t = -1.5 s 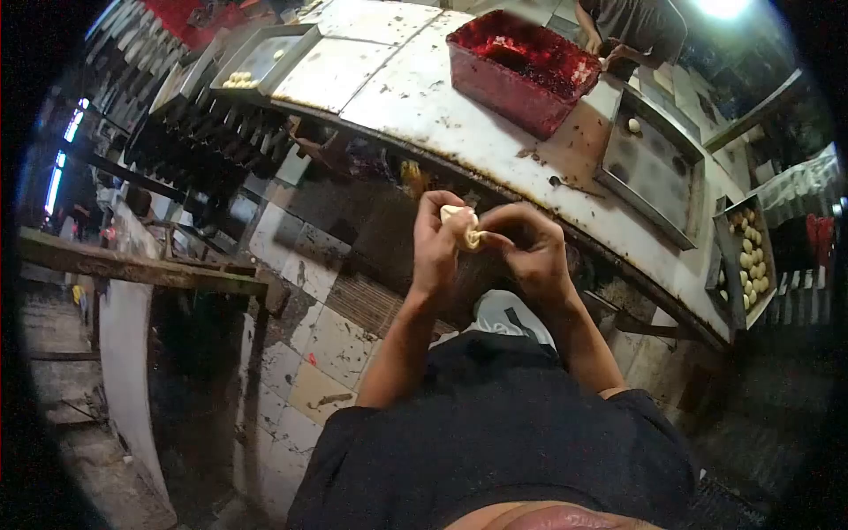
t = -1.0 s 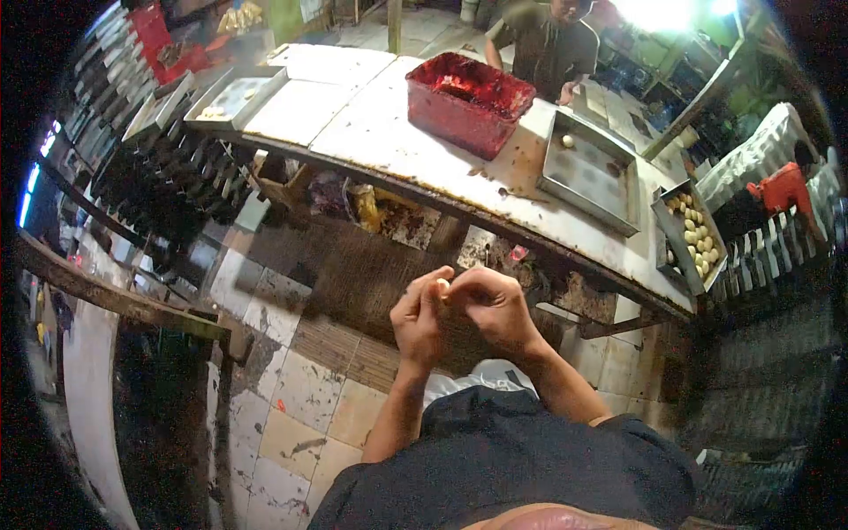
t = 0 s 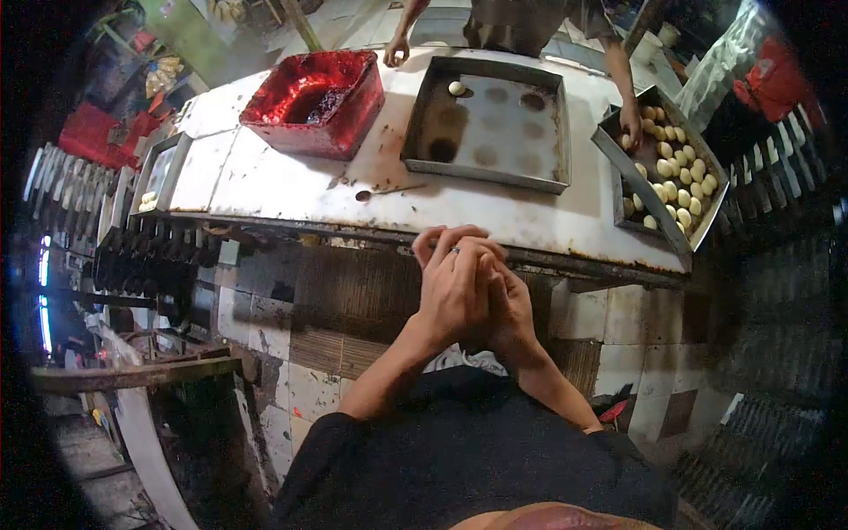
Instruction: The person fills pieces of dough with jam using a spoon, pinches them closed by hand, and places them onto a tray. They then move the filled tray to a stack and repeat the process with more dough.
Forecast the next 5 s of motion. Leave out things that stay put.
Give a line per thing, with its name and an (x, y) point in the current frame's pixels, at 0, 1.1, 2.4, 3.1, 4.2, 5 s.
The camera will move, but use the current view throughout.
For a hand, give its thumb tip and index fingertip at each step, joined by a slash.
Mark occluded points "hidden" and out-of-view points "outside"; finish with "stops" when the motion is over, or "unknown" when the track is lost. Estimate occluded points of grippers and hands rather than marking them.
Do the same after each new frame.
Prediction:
pale dough ball: hidden hidden (282, 411) (277, 292) (203, 346) (220, 321)
left hand: (492, 257)/(493, 256) (638, 155)/(636, 140) (271, 412)/(275, 401) (269, 287)/(274, 279) (203, 344)/(200, 336) (219, 318)/(219, 311)
right hand: (495, 272)/(467, 258) (719, 213)/(701, 199) (297, 310)/(291, 264) (318, 196)/(316, 180) (209, 288)/(212, 285) (230, 250)/(232, 252)

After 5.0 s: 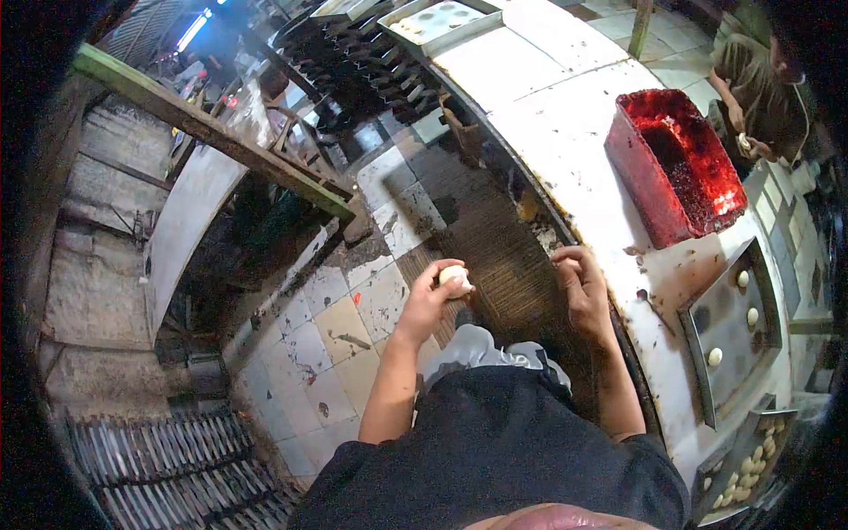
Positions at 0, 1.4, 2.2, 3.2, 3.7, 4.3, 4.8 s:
pale dough ball: (454, 280) (611, 249) (621, 151) (586, 117) (629, 150) (639, 233) (569, 282)
metal spoon: (656, 311) (656, 311) (645, 294) (661, 190) (662, 153) (635, 273) (635, 314)
left hand: (459, 279)/(460, 265) (606, 257)/(608, 268) (616, 152)/(615, 166) (581, 131)/(579, 143) (626, 162)/(628, 174) (627, 212)/(638, 233) (562, 286)/(582, 266)
right hand: (560, 262)/(556, 260) (608, 254)/(616, 238) (652, 300)/(660, 294) (675, 192)/(673, 191) (670, 161)/(667, 161) (641, 280)/(643, 284) (577, 299)/(586, 269)

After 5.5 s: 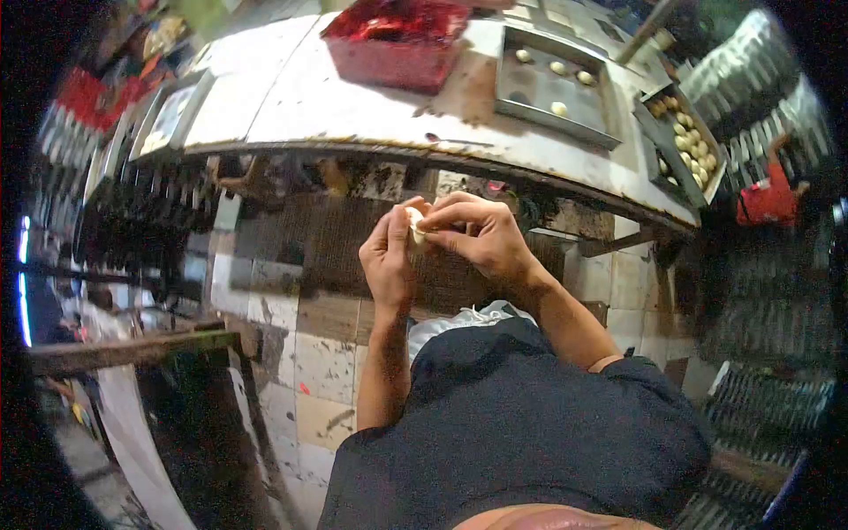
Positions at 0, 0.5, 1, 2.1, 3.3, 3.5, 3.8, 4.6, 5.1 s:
pale dough ball: (416, 224) (542, 219) hidden (554, 83) stops
pale dough ball: hidden hidden hidden (653, 107) (387, 156) (392, 142) (375, 97) (322, 86) (327, 73)
metal spoon: (453, 140) (453, 140) (453, 140) (453, 140) (437, 136) (477, 88) (544, 101) (388, 62) (371, 39)
left hand: (400, 211)/(418, 201) (575, 185)/(573, 200) (553, 86)/(550, 93) (615, 112)/(611, 93) (385, 150)/(390, 148) (388, 135)/(394, 135) (375, 90)/(383, 98) (325, 80)/(329, 90) (326, 71)/(336, 72)
right hand: (433, 239)/(428, 225) (585, 193)/(580, 187) (552, 96)/(536, 97) (651, 109)/(655, 112) (458, 132)/(457, 130) (491, 85)/(491, 82) (547, 99)/(551, 98) (398, 48)/(396, 49) (372, 26)/(372, 28)

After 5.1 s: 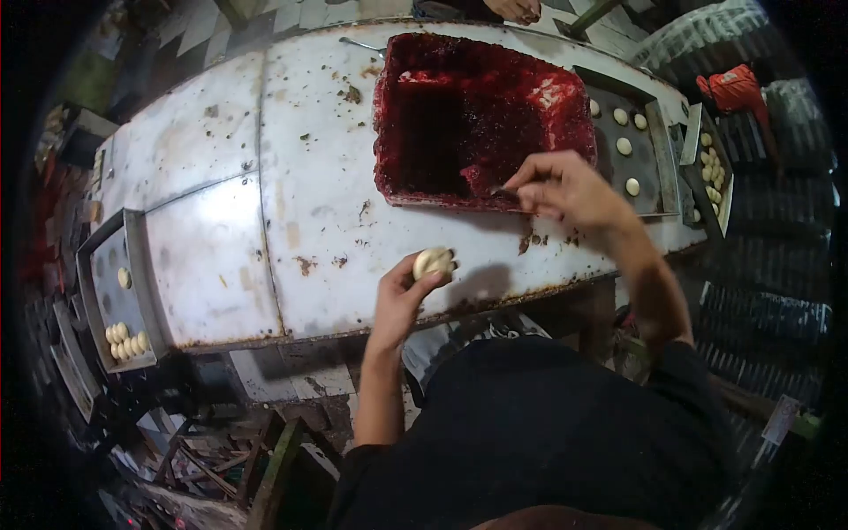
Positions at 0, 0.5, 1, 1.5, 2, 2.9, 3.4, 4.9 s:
pale dough ball: (433, 265) (516, 259) (549, 341) (494, 492) (530, 471) (650, 314) (657, 211) (648, 157)
metal spoon: (493, 189) (530, 264) (563, 246) stops
left hand: (438, 272)/(441, 254) (510, 265)/(532, 258) (590, 377)/(575, 342) (493, 524)/(491, 514) (545, 500)/(544, 487) (680, 307)/(669, 304) (706, 230)/(695, 198) (596, 375)/(592, 365)
right hand: (525, 197)/(512, 189) (548, 275)/(553, 273) (597, 342)/(581, 315) (525, 513)/(521, 525) (559, 495)/(557, 494) (675, 311)/(674, 306) (680, 220)/(673, 207) (599, 377)/(596, 369)

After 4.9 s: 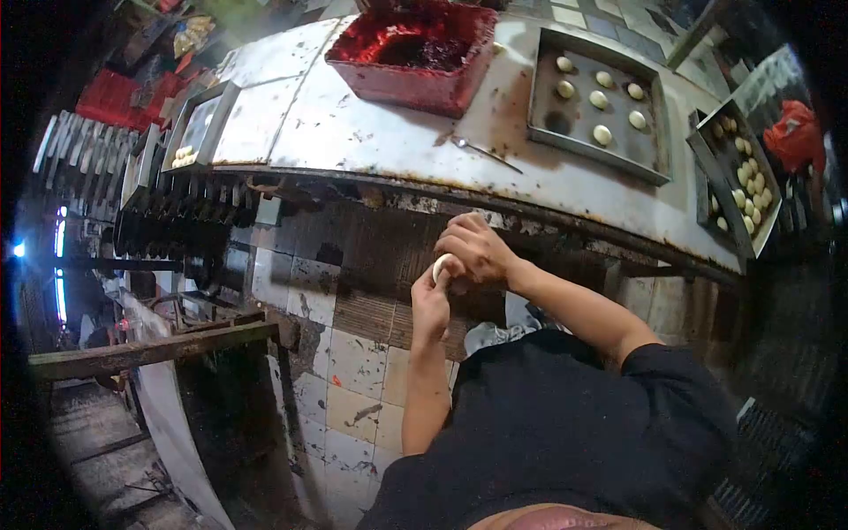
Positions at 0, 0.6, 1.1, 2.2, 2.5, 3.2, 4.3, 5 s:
pale dough ball: (443, 268) (403, 175) (355, 118) (406, 143) (423, 159) (378, 295) (597, 234) (638, 148)
metal spoon: (484, 152) (418, 118) (422, 67) (464, 153) (480, 175) (480, 175) (480, 175) hidden
left hand: (449, 266)/(455, 260) (399, 146)/(402, 147) (332, 88)/(345, 91) (379, 114)/(404, 113) (421, 149)/(425, 133) (340, 328)/(345, 306) (640, 204)/(630, 208) (640, 152)/(637, 157)
right hand: (444, 259)/(444, 248) (426, 121)/(426, 128) (430, 53)/(428, 54) (471, 151)/(473, 149) (446, 145)/(445, 123) (364, 339)/(358, 325) (639, 208)/(617, 196) (652, 152)/(654, 146)

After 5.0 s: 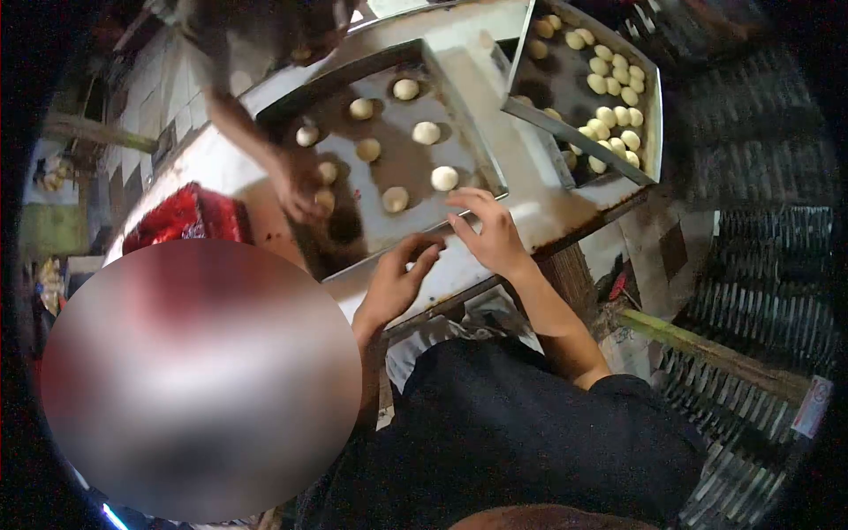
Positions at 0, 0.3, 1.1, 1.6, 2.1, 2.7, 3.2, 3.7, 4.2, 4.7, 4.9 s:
left hand: (437, 251)/(439, 244) (535, 209)/(531, 187) (611, 392)/(625, 383) (639, 404)/(653, 402) (663, 486)/(659, 484) (675, 502)/(663, 504) (651, 528)/(637, 529) outside outside outside outside
right hand: (456, 217)/(455, 200) (561, 191)/(520, 177) (621, 367)/(618, 355) (651, 438)/(650, 436) (653, 504)/(656, 497) (684, 489)/(686, 482) (662, 522)/(663, 517) outside outside outside outside

